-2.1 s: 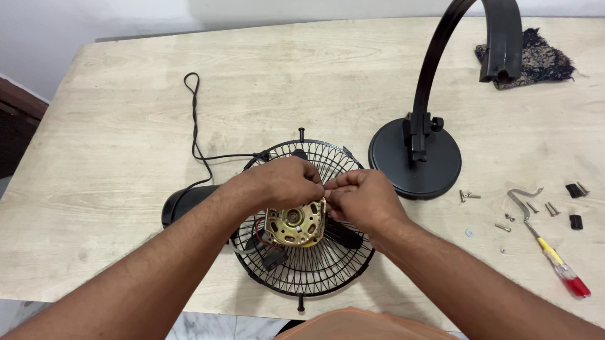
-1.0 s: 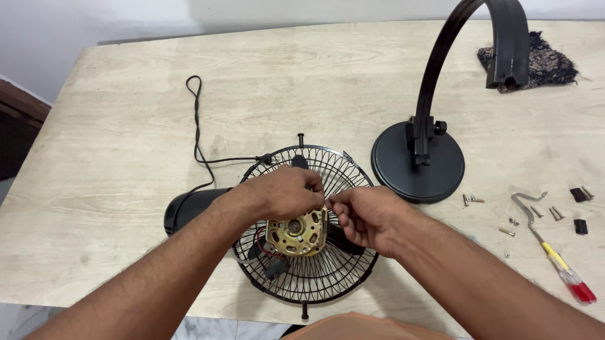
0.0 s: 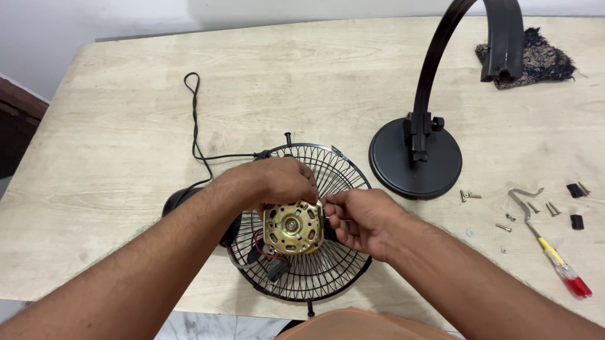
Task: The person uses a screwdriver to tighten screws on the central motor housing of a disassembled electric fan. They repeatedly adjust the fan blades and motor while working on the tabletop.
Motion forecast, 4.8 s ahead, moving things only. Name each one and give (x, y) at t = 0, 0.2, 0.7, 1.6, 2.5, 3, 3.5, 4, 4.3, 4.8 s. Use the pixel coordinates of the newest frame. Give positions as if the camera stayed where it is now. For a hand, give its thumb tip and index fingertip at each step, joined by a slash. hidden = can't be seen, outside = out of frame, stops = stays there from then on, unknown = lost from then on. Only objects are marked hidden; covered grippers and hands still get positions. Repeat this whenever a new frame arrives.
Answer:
left hand: (314, 196)/(311, 192) (314, 199)/(307, 196) (312, 194)/(302, 202) (308, 196)/(305, 195) (310, 242)/(307, 199) (301, 236)/(296, 193) (309, 195)/(297, 201) (310, 203)/(303, 201) (312, 205)/(303, 202) (308, 194)/(303, 191)
right hand: (334, 198)/(329, 207) (333, 199)/(327, 200) (336, 195)/(324, 199) (323, 196)/(320, 205) (316, 183)/(320, 202) (314, 186)/(315, 201) (320, 188)/(319, 202) (323, 194)/(320, 207) (320, 200)/(317, 213) (320, 195)/(316, 207)

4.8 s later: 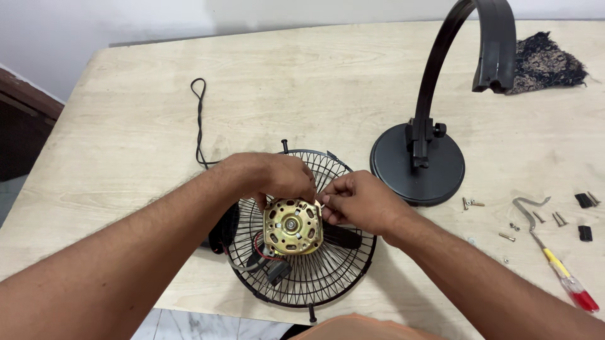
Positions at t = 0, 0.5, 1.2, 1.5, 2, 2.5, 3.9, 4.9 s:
fan head with brass motor and wire grille: (295, 228) (291, 226) (299, 223) (314, 222) (318, 217) (299, 214) (323, 230) (322, 230)
red and yellow screwdriver: (565, 276) (565, 276) (574, 263) (576, 260) (579, 256) (587, 272) (256, 176) (228, 188)
left hand: (313, 197)/(308, 193) (309, 198)/(306, 195) (313, 191)/(309, 196) (322, 188)/(315, 197) (325, 177)/(319, 188) (290, 169)/(293, 188) (319, 197)/(329, 202) (318, 194)/(327, 196)
right hand: (324, 198)/(321, 209) (331, 198)/(318, 205) (483, 202)/(475, 206) (471, 194)/(463, 200) (566, 254)/(582, 236) (531, 231)/(520, 209) (354, 198)/(355, 187) (345, 195)/(343, 189)

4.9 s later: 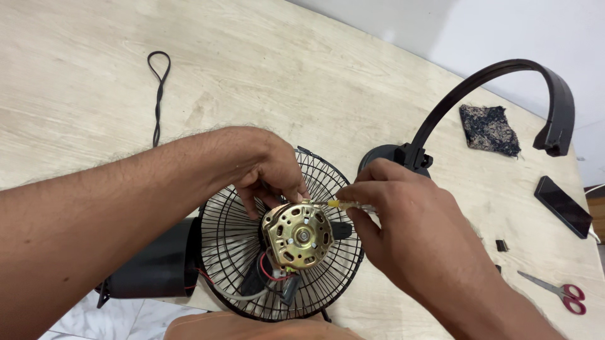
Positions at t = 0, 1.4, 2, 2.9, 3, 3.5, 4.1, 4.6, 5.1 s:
fan head with brass motor and wire grille: (293, 236) (293, 236) (295, 236) (290, 241) (291, 240) (292, 236) (294, 236) (290, 238) (283, 243)
red and yellow screwdriver: (346, 205) (330, 205) (324, 207) (328, 210) (327, 203) (330, 197) (329, 197) (322, 203) (230, 223)
left hand: (303, 198)/(307, 201) (303, 198)/(305, 207) (307, 199)/(306, 205) (303, 202)/(302, 208) (303, 203)/(303, 209) (302, 199)/(304, 205) (304, 199)/(305, 205) (301, 200)/(301, 207) (296, 196)/(285, 201)
right hand: (352, 214)/(345, 204) (343, 209)/(358, 211) (334, 202)/(372, 220) (329, 218)/(351, 198) (325, 209)/(346, 201) (333, 201)/(351, 189) (333, 206)/(358, 198) (338, 221)/(349, 196) (276, 226)/(270, 180)

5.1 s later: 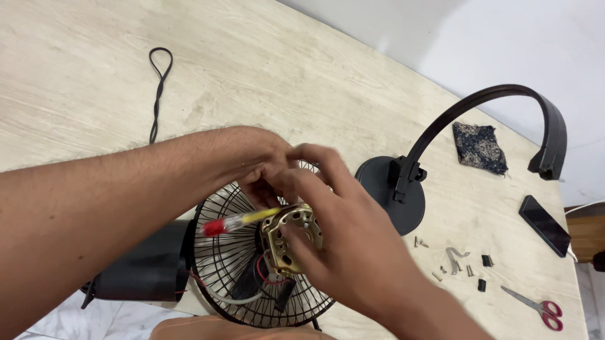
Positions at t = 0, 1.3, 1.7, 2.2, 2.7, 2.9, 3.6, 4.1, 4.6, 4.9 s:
fan head with brass motor and wire grille: (280, 246) (301, 233) (302, 231) (304, 220) (312, 232) (311, 234) (308, 235) stops
red and yellow screwdriver: (238, 221) hidden (211, 269) (211, 269) (202, 257) (194, 257) hidden hidden (187, 214) (215, 217)
left hand: (296, 200)/(285, 204) (304, 199)/(308, 207) (315, 197)/(316, 200) (315, 184)/(312, 192) (321, 194)/(318, 206) (320, 196)/(318, 208) (316, 198)/(317, 207) (317, 199)/(316, 208) (320, 202)/(318, 211) (321, 203)/(320, 214)
right hand: (283, 226)/(281, 181) (193, 276)/(201, 255) (199, 313)/(209, 288) (180, 294)/(208, 266) (184, 268)/(188, 261) (206, 269)/(209, 255) (176, 260)/(176, 249) (171, 271)/(167, 259) (184, 248)/(185, 238) (206, 245)/(216, 241)

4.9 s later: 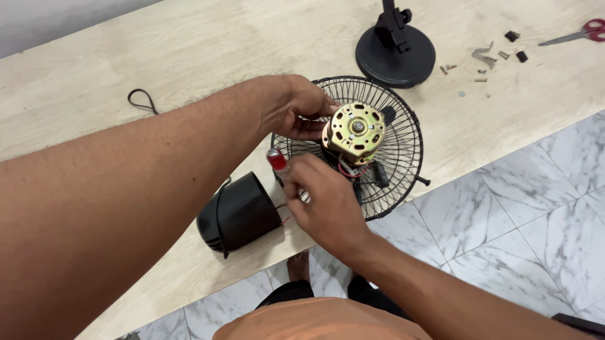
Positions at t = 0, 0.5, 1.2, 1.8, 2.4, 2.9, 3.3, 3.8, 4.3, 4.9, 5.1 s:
fan head with brass motor and wire grille: (353, 138) (342, 136) (343, 142) (344, 145) (340, 140) (340, 143) (338, 139) (337, 140) (338, 140) stops
red and yellow screwdriver: (280, 165) (434, 108) (387, 64) (378, 71) (363, 63) (358, 64) (355, 65) (345, 57) (350, 51) (352, 60) (349, 67)
left hand: (339, 105)/(346, 114) (331, 102)/(338, 110) (334, 113)/(335, 117) (335, 111)/(343, 118) (329, 108)/(335, 115) (329, 113)/(334, 117) (322, 107)/(328, 112) (323, 101)/(326, 115) (323, 105)/(327, 113) stops
right hand: (291, 194)/(295, 184) (416, 113)/(437, 78) (384, 72)/(384, 56) (379, 86)/(376, 67) (361, 77)/(362, 59) (349, 76)/(335, 46) (356, 71)/(335, 49) (336, 59)/(340, 47) (354, 53)/(332, 39) (349, 51)/(345, 38) (352, 65)/(347, 55)

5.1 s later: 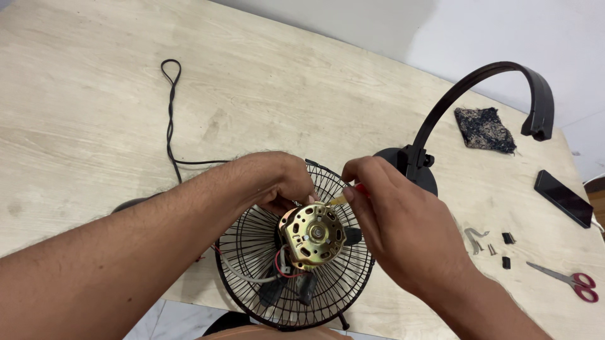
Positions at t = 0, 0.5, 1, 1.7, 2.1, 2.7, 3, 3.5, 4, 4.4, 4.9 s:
red and yellow screwdriver: (343, 196) (348, 194) (347, 186) (352, 181) (353, 194) (348, 199) (345, 200) (336, 198) (342, 205) (336, 207) (338, 199)
left hand: (315, 199)/(317, 208) (318, 196)/(314, 208) (317, 199)/(318, 208) (317, 200)/(319, 211) (315, 204)/(326, 207) (326, 205)/(333, 209) (311, 205)/(329, 205) (318, 205)/(330, 202) (325, 203)/(327, 202) (312, 206)/(328, 203) (321, 206)/(330, 193)
right hand: (349, 194)/(354, 181) (353, 196)/(364, 190) (346, 190)/(350, 165) (339, 177)/(369, 183) (358, 207)/(346, 192) (377, 202)/(348, 193) (367, 202)/(349, 195) (345, 196)/(364, 200) (362, 208)/(351, 213) (343, 204)/(346, 212) (360, 201)/(340, 205)

